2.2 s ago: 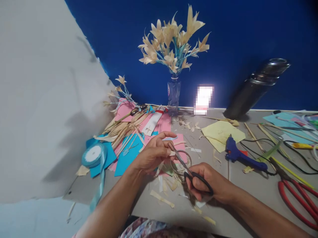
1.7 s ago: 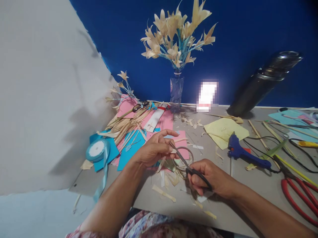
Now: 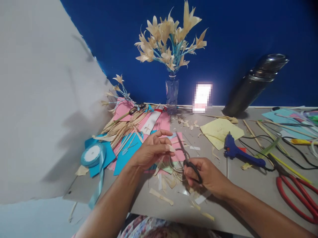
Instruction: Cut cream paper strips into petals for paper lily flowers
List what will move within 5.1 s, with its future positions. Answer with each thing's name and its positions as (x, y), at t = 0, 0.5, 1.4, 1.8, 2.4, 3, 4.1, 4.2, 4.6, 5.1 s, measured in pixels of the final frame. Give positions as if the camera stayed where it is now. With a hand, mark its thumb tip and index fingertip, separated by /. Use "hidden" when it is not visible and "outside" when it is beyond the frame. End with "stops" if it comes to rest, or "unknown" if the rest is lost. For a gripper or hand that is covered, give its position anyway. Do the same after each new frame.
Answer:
black-handled scissors: (187, 161) (206, 148) (193, 155) (191, 153) (186, 160) (208, 153) (210, 170) (211, 170) (212, 172) (213, 173)
small cream paper petal: (172, 149) (186, 157) (187, 118) hidden hidden hidden hidden hidden hidden hidden
cream paper strip: hidden hidden hidden hidden hidden hidden (164, 161) (164, 162) (171, 163) (176, 161)
left hand: (173, 150)/(171, 136) (184, 150)/(182, 144) (187, 122)/(184, 122) (179, 113)/(176, 119) (188, 160)/(195, 168) (175, 172)/(176, 179) (165, 156)/(163, 158) (170, 156)/(166, 157) (177, 158)/(173, 160) (181, 157)/(174, 159)
right hand: (184, 169)/(189, 178) (189, 158)/(192, 155) (184, 171)/(190, 166) (186, 167)/(197, 169) (188, 182)/(187, 183) (217, 165)/(213, 162) (222, 179)/(219, 177) (222, 181)/(219, 176) stops

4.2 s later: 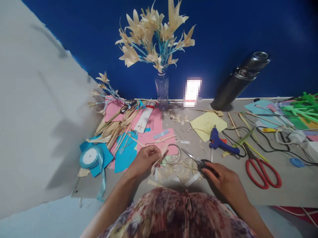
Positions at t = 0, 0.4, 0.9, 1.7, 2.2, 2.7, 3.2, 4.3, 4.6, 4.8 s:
black-handled scissors: (197, 161) (198, 164) (198, 166) hidden hidden hidden hidden hidden (209, 172) (209, 172)
cream paper strip: (158, 161) (164, 162) (168, 160) (176, 163) (178, 166) (180, 160) (179, 162) (174, 162) (178, 165) (178, 165)
left hand: (163, 155)/(160, 156) (169, 158)/(165, 159) (172, 157)/(167, 158) (182, 165)/(180, 163) (179, 168)/(177, 175) (182, 162)/(176, 170) (178, 164)/(176, 169) (163, 162)/(166, 158) (173, 166)/(174, 170) (175, 167)/(174, 172)
right hand: (205, 169)/(203, 165) (206, 170)/(204, 165) (206, 170)/(203, 166) (184, 160)/(183, 161) (191, 160)/(189, 160) (185, 163)/(185, 168) (184, 164)/(183, 163) (188, 164)/(185, 167) (185, 166)/(178, 162) (182, 165)/(180, 169)

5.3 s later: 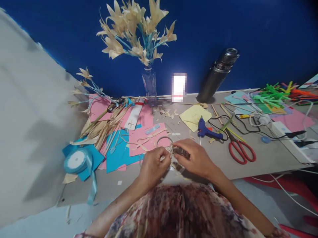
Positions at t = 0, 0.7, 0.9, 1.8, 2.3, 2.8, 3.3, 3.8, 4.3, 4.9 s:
cream paper strip: (170, 153) (169, 155) (170, 155) (172, 154) (170, 142) (171, 142) (171, 148) (174, 147) (177, 145) (176, 149)
left hand: (166, 156)/(167, 160) (166, 158)/(166, 162) (165, 157)/(166, 162) (165, 157)/(166, 162) (164, 147)/(161, 154) (174, 148)/(169, 153) (175, 149)/(172, 157) (178, 150)/(175, 159) (180, 149)/(174, 159) (181, 149)/(176, 159)
right hand: (179, 153)/(172, 147) (173, 154)/(172, 157) (180, 151)/(177, 153) (193, 145)/(188, 139) (188, 136)/(185, 138) (172, 142)/(173, 145) (173, 143)/(171, 149) (184, 135)/(178, 130) (186, 132)/(182, 134) (191, 127)/(186, 127)

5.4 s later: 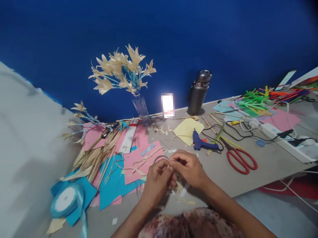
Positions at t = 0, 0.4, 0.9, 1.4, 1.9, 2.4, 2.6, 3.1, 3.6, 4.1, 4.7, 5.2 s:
black-handled scissors: (177, 167) (177, 167) (177, 167) (177, 167) (177, 167) (177, 167) (177, 167) (177, 167) (191, 167) (197, 166) (178, 179) (181, 181)
cream paper strip: (170, 165) (171, 177) (178, 168) (175, 166) (176, 178) (176, 182) (174, 178) (177, 179) (158, 158) (161, 158) (165, 163) (165, 169)
left hand: (174, 166)/(173, 172) (169, 165)/(174, 166) (180, 173)/(179, 178) (178, 177)/(174, 177) (175, 186)/(169, 186) (175, 189)/(171, 189) (172, 184)/(168, 184) (176, 186)/(171, 187) (159, 164)/(154, 163) (163, 165)/(158, 164) (164, 167)/(160, 167) (159, 159)/(163, 166)
right hand: (170, 162)/(170, 166) (178, 160)/(174, 161) (181, 156)/(179, 155) (172, 170)/(175, 170) (183, 167)/(179, 168) (183, 177)/(183, 174) (184, 169)/(177, 166) (188, 167)/(178, 166) (198, 174)/(197, 170) (200, 172)/(197, 172) (180, 193)/(187, 189) (182, 194)/(191, 190)

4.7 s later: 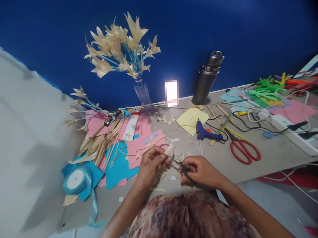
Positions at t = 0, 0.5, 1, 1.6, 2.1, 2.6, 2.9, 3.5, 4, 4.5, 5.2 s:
black-handled scissors: (181, 166) (183, 168) (188, 166) (186, 144) (189, 147) (190, 151) (190, 152) (192, 153) (191, 155) (191, 153) (193, 152)
cream paper strip: (168, 151) (168, 157) (170, 148) (177, 157) (177, 160) (175, 161) (174, 159) (176, 163) (177, 167) (176, 164) (176, 159)
left hand: (167, 155)/(163, 154) (162, 146)/(166, 154) (172, 148)/(169, 152) (178, 157)/(175, 162) (170, 163)/(169, 163) (170, 164)/(171, 166) (172, 158)/(171, 161) (171, 163)/(170, 168) (175, 164)/(171, 170) (172, 162)/(169, 169) (177, 161)/(177, 162)
right hand: (182, 178)/(189, 175) (183, 179)/(193, 177) (195, 171)/(202, 174) (179, 157)/(178, 150) (180, 158)/(180, 153) (178, 160)/(180, 154) (178, 160)/(182, 154) (179, 162)/(181, 156) (178, 169)/(182, 159) (178, 164)/(181, 158) (177, 161)/(182, 156)

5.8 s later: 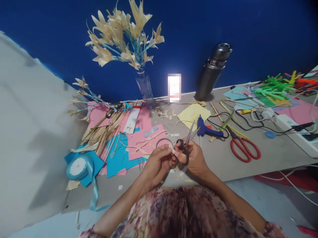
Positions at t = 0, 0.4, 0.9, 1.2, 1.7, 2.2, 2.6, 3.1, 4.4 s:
black-handled scissors: (186, 145) (171, 157) (170, 157) (171, 158) (174, 153) (172, 151) (172, 151) (171, 153) (184, 142)
cream paper strip: (173, 151) (161, 140) (159, 138) (160, 138) (159, 141) (164, 140) (165, 140) (164, 138) (166, 145)
left hand: (174, 150)/(170, 152) (161, 140)/(158, 143) (162, 140)/(158, 144) (160, 138)/(157, 144) (158, 138)/(155, 139) (168, 142)/(163, 146) (168, 143)/(164, 148) (167, 143)/(162, 147) (164, 146)/(162, 148)
right hand: (172, 153)/(178, 147) (168, 166)/(168, 165) (166, 165)/(172, 170) (167, 166)/(174, 171) (172, 159)/(173, 166) (172, 158)/(168, 164) (173, 157)/(167, 164) (171, 159)/(168, 166) (173, 151)/(173, 145)

